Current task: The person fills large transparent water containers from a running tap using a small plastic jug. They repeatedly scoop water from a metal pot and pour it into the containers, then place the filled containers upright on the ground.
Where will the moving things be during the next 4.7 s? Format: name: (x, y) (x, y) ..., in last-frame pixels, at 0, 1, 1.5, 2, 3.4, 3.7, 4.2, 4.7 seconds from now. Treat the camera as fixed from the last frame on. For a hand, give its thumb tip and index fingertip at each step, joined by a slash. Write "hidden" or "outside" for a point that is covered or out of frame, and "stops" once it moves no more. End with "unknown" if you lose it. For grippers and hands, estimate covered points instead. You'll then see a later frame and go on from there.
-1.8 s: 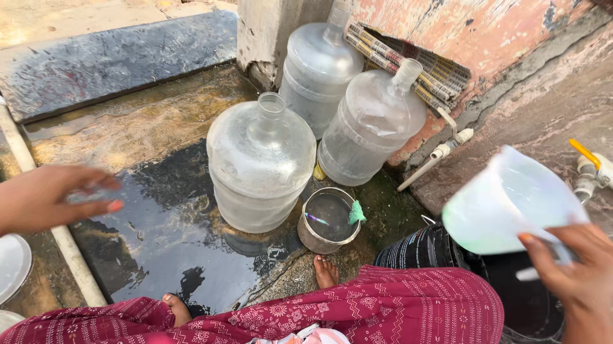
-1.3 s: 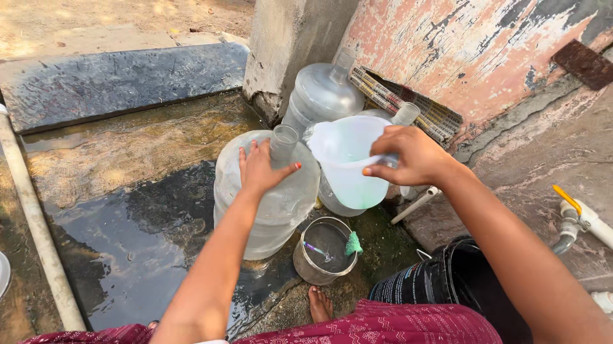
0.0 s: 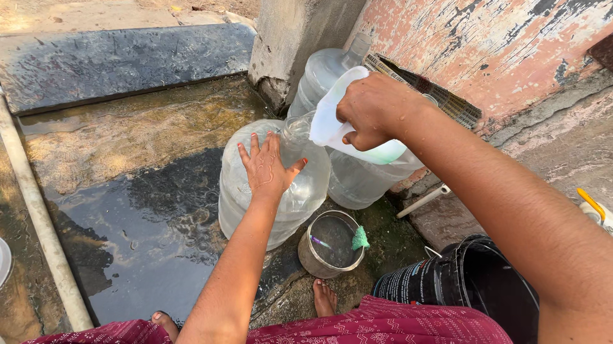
large transparent water container: (275, 183) (275, 183) (275, 183) (275, 183) (275, 183) (275, 183) (260, 180) (191, 136)
small translucent white plastic jug: (352, 119) (519, 220) (480, 305) hidden (537, 299) hidden hidden hidden
left hand: (306, 163)/(273, 134) (298, 166)/(267, 136) (299, 163)/(265, 134) (300, 164)/(264, 133) (292, 172)/(264, 136) (210, 201)/(195, 173) (154, 221)/(128, 205) outside/(7, 121)
right hand: (355, 140)/(356, 126) (490, 231)/(507, 248) (479, 270)/(488, 272) (323, 286)/(325, 277) (477, 300)/(408, 300) (267, 154)/(308, 121) (248, 109)/(273, 101) (361, 131)/(353, 139)

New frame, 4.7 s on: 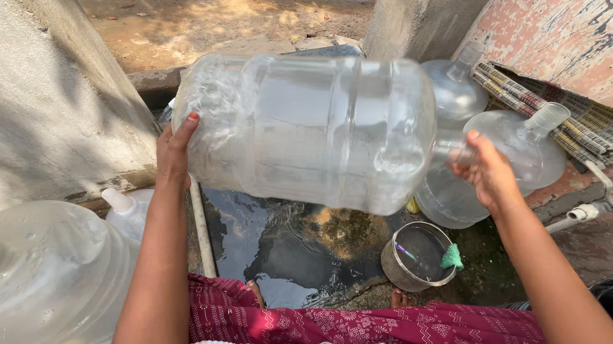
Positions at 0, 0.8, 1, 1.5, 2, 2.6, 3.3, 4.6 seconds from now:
large transparent water container: (308, 132) (334, 149) (334, 190) (344, 131) (335, 202) (344, 175) (353, 162) (343, 180)
left hand: (194, 117)/(199, 114) (234, 130)/(227, 110) (273, 149)/(252, 143) (216, 136)/(221, 121) (280, 159)/(254, 155) (277, 154)/(260, 145) (267, 144)/(256, 130) (281, 158)/(263, 147)
right hand: (470, 138)/(459, 147) (473, 187)/(455, 190) (451, 212)/(436, 224) (498, 177)/(481, 171) (456, 211)/(441, 224) (465, 208)/(451, 216) (490, 187)/(474, 189) (479, 201)/(464, 207)

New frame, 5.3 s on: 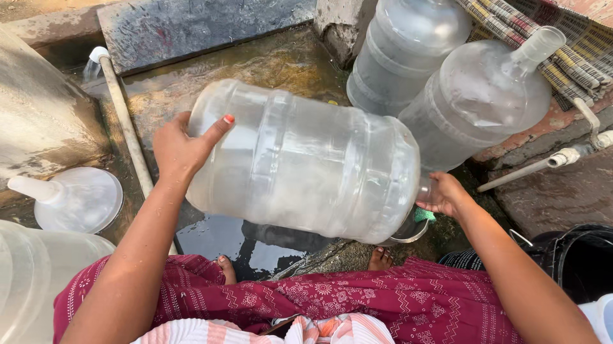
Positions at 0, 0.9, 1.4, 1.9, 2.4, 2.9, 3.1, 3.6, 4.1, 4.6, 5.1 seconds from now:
large transparent water container: (305, 162) (314, 157) (304, 136) (294, 146) (296, 148) (298, 106) (303, 133) (293, 133) (298, 139) (270, 84) (291, 174)
left hand: (229, 121)/(198, 119) (219, 125)/(206, 130) (210, 114)/(194, 113) (206, 118)/(192, 119) (207, 115)/(195, 118) (141, 101)/(150, 88) (191, 101)/(175, 97) (206, 113)/(166, 94) (211, 105)/(182, 106) (58, 93)/(108, 82) (215, 119)/(183, 130)
right hand: (433, 171)/(423, 179) (458, 153)/(445, 169) (450, 154)/(439, 170) (435, 164)/(425, 182) (437, 164)/(428, 182) (480, 132)/(458, 134) (460, 145)/(443, 154) (449, 143)/(430, 151) (438, 154)/(423, 166) (475, 126)/(449, 116) (416, 169)/(403, 195)

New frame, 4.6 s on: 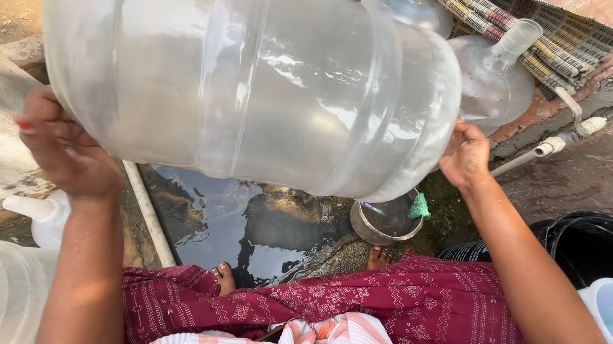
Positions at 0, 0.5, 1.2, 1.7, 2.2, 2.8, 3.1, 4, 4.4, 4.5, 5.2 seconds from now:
large transparent water container: (254, 96) (284, 180) (353, 101) (430, 31) (481, 48) (474, 46) (458, 46) (566, 110) (521, 105) (517, 95) (552, 84)
left hand: (48, 120)/(96, 105) (205, 132)/(176, 144) (366, 135)/outside (474, 20)/outside (501, 86)/outside (430, 171)/(418, 142) (435, 165)/(425, 143) (440, 187)/(432, 163) (435, 192)/(426, 166) (438, 189)/(427, 164) (431, 182)/(423, 160)
right hand: (458, 122)/(433, 114) (407, 167)/(397, 193) (355, 166)/(332, 157) (365, 125)/(343, 114) (367, 143)/(348, 131) (418, 148)/(404, 134) (425, 155)/(415, 139) (426, 176)/(413, 160) (428, 173)/(414, 158) (429, 170)/(415, 154) (431, 167)/(418, 150)

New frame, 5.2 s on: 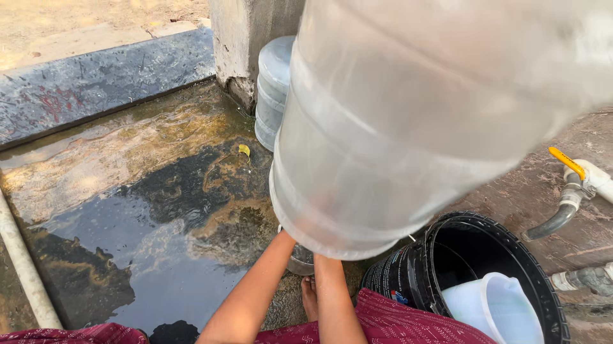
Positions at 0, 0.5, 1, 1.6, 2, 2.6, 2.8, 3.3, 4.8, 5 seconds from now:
large transparent water container: (412, 119) (397, 109) (411, 122) (355, 84) (408, 101) (377, 80) (370, 89) (358, 96) (225, 196) (216, 195)
small translucent white plastic jug: (494, 310) (494, 310) (494, 310) (494, 310) (494, 310) (494, 310) (494, 310) (494, 310) (475, 293) (445, 266)
left hand: (341, 210)/(333, 190) (349, 204)/(340, 185) (347, 208)/(339, 189) (345, 184)/(337, 164) (349, 187)/(343, 170) (346, 179)/(341, 164) (328, 172)/(322, 160) (325, 176)/(319, 166) (197, 144)/(246, 138) (195, 142)/(265, 148)
right hand: (337, 196)/(325, 182) (349, 182)/(335, 169) (353, 186)/(336, 174) (338, 168)/(324, 152) (347, 174)/(332, 157) (344, 168)/(328, 158) (327, 158)/(311, 148) (315, 175)/(303, 174) (443, 296)/(440, 290) (437, 287)/(435, 279)

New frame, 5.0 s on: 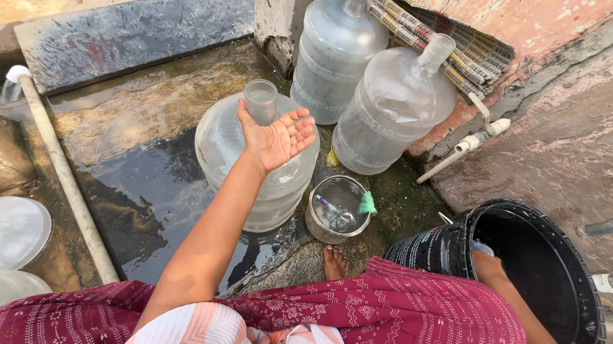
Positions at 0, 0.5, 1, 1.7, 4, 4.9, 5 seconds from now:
large transparent water container: (257, 161) (257, 161) (257, 161) (248, 153) (257, 151) (208, 117) (176, 70)
small translucent white plastic jug: (482, 249) (537, 256) (357, 162) (222, 124) hidden hidden hidden
left hand: (235, 99)/(304, 112) (218, 80)/(292, 130) (224, 113)/(218, 110) (189, 127)/(177, 111) (182, 142)/(191, 145) (122, 155)/(109, 154) (80, 128)/(71, 135)
right hand: (460, 270)/(459, 262) (545, 268)/(555, 265) (397, 167)/(402, 154) (295, 98)/(307, 80) (364, 184)/(375, 153) (179, 36)/(208, 28) (218, 1)/outside

